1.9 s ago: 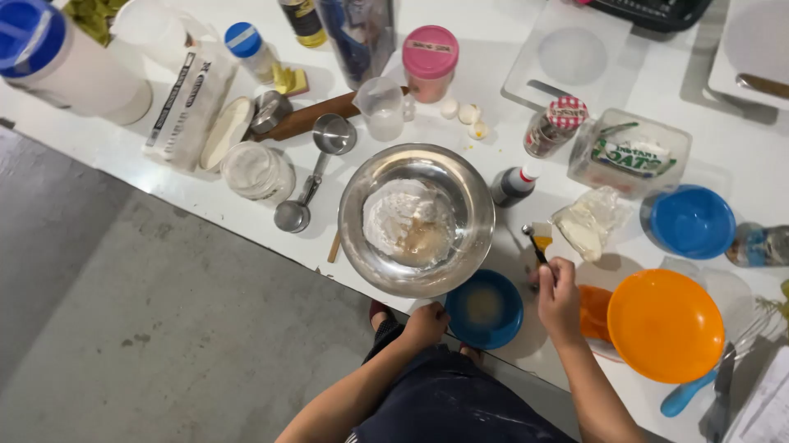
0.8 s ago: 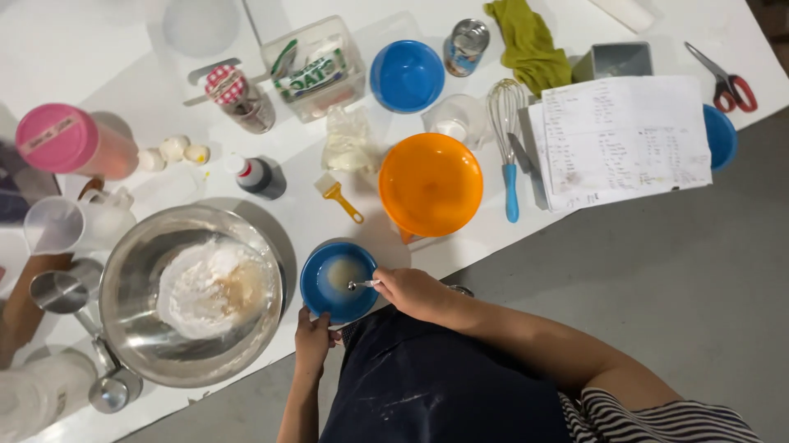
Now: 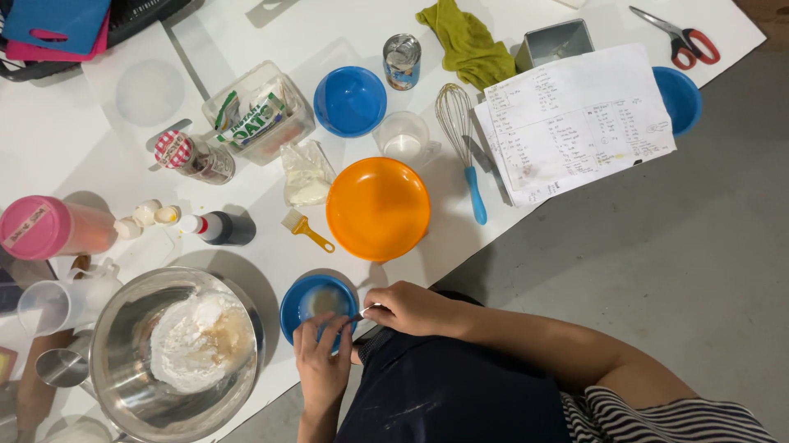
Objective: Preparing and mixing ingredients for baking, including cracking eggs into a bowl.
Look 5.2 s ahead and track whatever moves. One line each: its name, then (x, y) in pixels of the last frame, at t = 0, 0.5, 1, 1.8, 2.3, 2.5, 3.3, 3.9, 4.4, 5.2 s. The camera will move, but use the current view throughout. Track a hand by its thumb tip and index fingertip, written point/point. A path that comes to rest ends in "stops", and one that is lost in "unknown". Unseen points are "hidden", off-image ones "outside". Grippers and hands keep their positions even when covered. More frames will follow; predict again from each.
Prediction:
small metal measuring spoon: (356, 316) (355, 323) (348, 324) (337, 320) (348, 295) (336, 302) (333, 312) (331, 297) (333, 315) (336, 303)
left hand: (348, 330)/(345, 318) (345, 333)/(342, 324) (330, 332)/(326, 330) (313, 328)/(313, 326) (306, 356)/(288, 341) (313, 350)/(291, 345) (318, 339)/(297, 328) stops
right hand: (366, 318)/(370, 314) (381, 326)/(381, 322) (376, 323)/(371, 319) (369, 325)/(368, 317) (371, 299)/(374, 294) (352, 309)/(355, 305) (360, 311)/(360, 311) (356, 299)/(357, 296) (354, 305)/(352, 306) (349, 298)/(353, 296)

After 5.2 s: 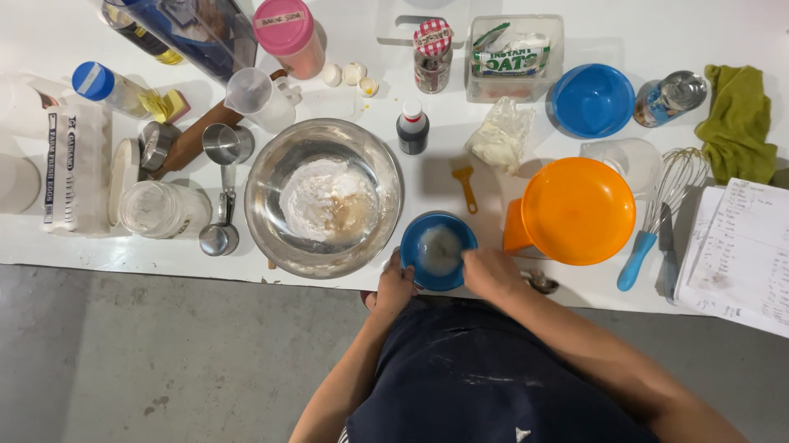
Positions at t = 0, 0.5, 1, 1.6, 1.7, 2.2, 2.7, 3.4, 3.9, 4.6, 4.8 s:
small metal measuring spoon: (451, 253) (454, 242) (444, 243) (455, 244) (448, 261) (459, 242) (456, 265) (457, 247) (455, 274) (462, 250) (451, 254)
right hand: (467, 258)/(468, 259) (472, 257)/(472, 256) (465, 268)/(466, 268) (473, 266)/(476, 266) (472, 273)/(464, 262) (479, 266)/(483, 273) (470, 274)/(477, 274) (475, 261)/(481, 266) (478, 278)/(482, 278) (480, 271)/(479, 272) (477, 279)/(477, 282)

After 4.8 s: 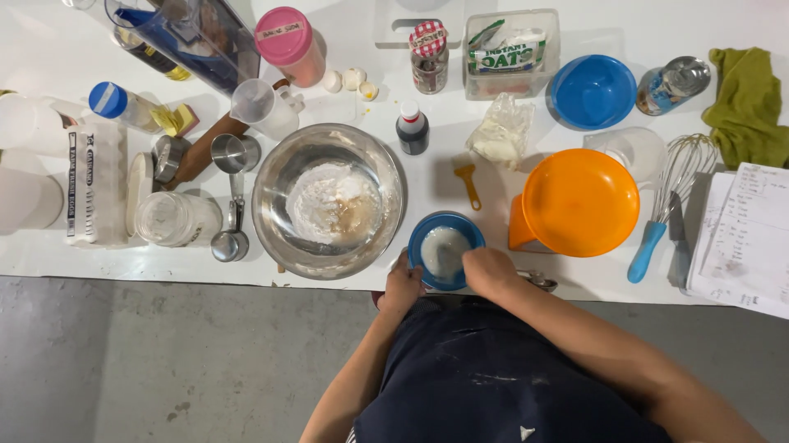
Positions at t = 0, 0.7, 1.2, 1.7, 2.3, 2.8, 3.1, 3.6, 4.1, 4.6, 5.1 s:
small blue plastic bowl: (446, 251) (448, 252) (447, 249) (459, 244) (433, 220) (387, 208) (365, 206) (337, 200) (334, 209) (315, 194) (303, 185)
small metal measuring spoon: (454, 251) (449, 262) (461, 246) (459, 260) (441, 212) (410, 199) (392, 193) (366, 222) (347, 208) (341, 196) (324, 198)
left hand: (419, 268)/(411, 248) (421, 268)/(414, 249) (421, 266)/(413, 245) (431, 265)/(423, 241) (406, 248)/(395, 227) (363, 240)/(353, 223) (342, 241)/(331, 223) (317, 240)/(302, 217) (316, 246)/(296, 223) (291, 227)/(272, 201) (279, 211)/(267, 178)
right hand: (480, 275)/(480, 278) (471, 266)/(458, 258) (478, 257)/(478, 258) (478, 259)/(480, 256) (457, 208)/(461, 209) (426, 200)/(429, 202) (409, 189)/(416, 192) (379, 217)/(381, 215) (371, 206)/(372, 199) (356, 197)/(359, 197) (334, 200)/(340, 196)

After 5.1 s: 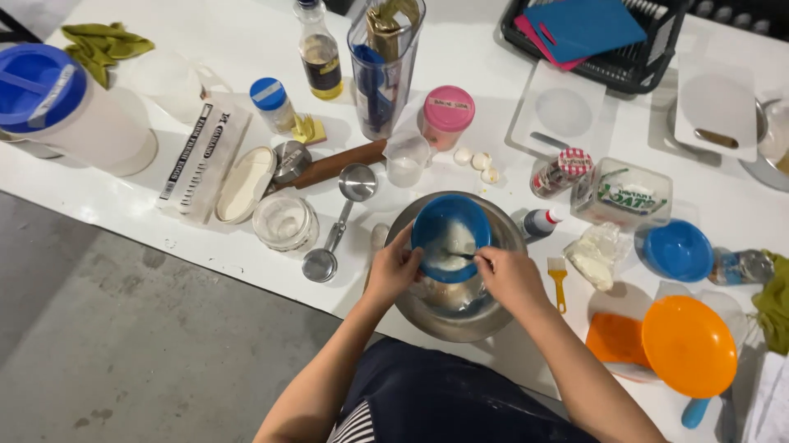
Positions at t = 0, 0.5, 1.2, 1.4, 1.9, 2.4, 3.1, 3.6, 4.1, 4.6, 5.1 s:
small blue plastic bowl: (451, 237) (449, 235) (451, 225) (453, 223) (457, 222) (456, 222) (459, 226) (463, 227) (459, 226) (458, 225) (450, 219)
small metal measuring spoon: (461, 255) (474, 234) (462, 235) (476, 221) (462, 239) (461, 239) (474, 216) (456, 240) (466, 247) (462, 230) (477, 230)
left hand: (421, 251)/(416, 218) (419, 245)/(416, 214) (419, 235)/(418, 207) (419, 234)/(418, 204) (422, 234)/(419, 201) (423, 233)/(420, 202) (426, 238)/(425, 206) (427, 239)/(425, 211) (423, 240)/(420, 210) (425, 239)/(422, 210) (418, 234)/(414, 199)
right hand: (475, 260)/(475, 258) (483, 242)/(484, 241) (481, 234)/(483, 232) (490, 231)/(491, 230) (475, 244)/(474, 240) (475, 245)/(476, 245) (486, 227)/(487, 226) (470, 254)/(469, 252) (480, 255)/(481, 253) (483, 233)/(485, 231) (485, 243)/(486, 244)

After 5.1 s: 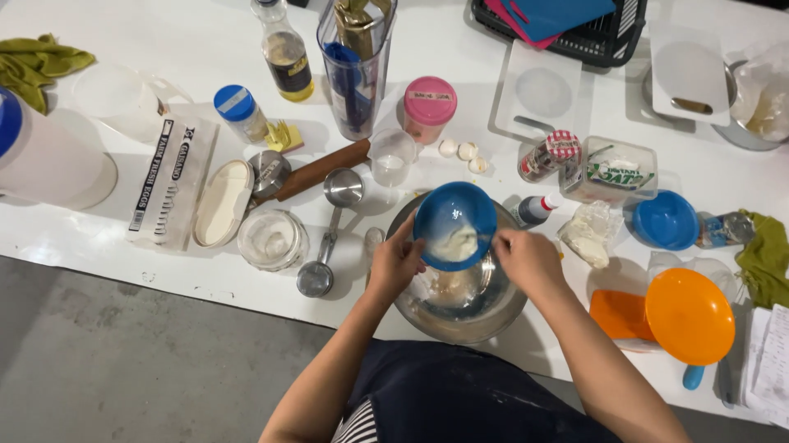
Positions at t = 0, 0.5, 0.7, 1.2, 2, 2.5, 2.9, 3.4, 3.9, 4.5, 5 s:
small blue plastic bowl: (455, 226) (444, 229) (447, 227) (472, 220) (483, 232) (489, 233) (487, 211) (591, 330) (519, 330) (533, 287) (552, 280)
small metal measuring spoon: (481, 234) (482, 239) (484, 238) (486, 249) (497, 250) (503, 251) (574, 272) (538, 265) (517, 261) hidden hidden
left hand: (423, 245)/(416, 208) (413, 247)/(412, 209) (409, 253)/(421, 214) (418, 241)/(448, 218) (424, 247)/(456, 228) (422, 245)/(459, 227) (437, 231)/(431, 197) (541, 331)/(534, 313) (482, 356)/(468, 346) (495, 310)/(495, 305) (516, 355)/(513, 349)
right hand: (491, 248)/(491, 248) (501, 249)/(504, 243) (498, 251)/(501, 244) (490, 254)/(490, 245) (512, 266)/(511, 253) (508, 287)/(504, 268) (569, 304)/(563, 300) (551, 287)/(543, 283) (530, 282)/(526, 278) (606, 381)/(594, 374) (597, 378)/(584, 371)

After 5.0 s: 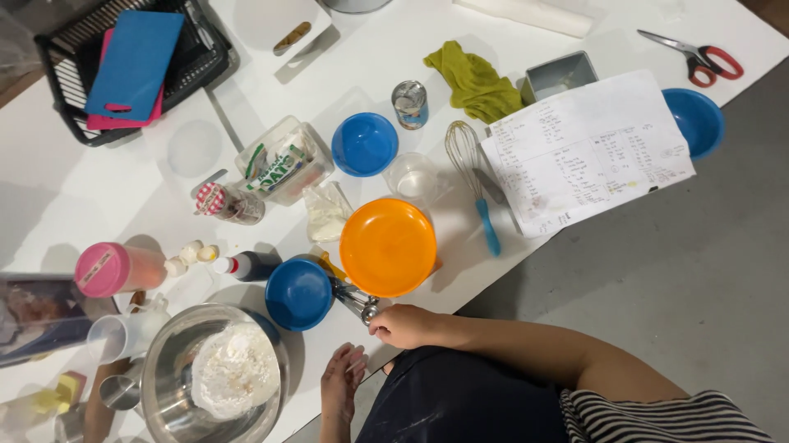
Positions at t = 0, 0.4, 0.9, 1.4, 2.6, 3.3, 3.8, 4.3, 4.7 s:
left hand: (345, 355)/(349, 345) (350, 369)/(360, 372) (266, 408)/(270, 415) outside outside outside outside outside outside
right hand: (378, 333)/(373, 332) (380, 335)/(374, 332) (356, 326)/(351, 325) (269, 298)/(267, 290) (222, 293)/(220, 290) outside/(33, 440) outside outside outside/(52, 440)

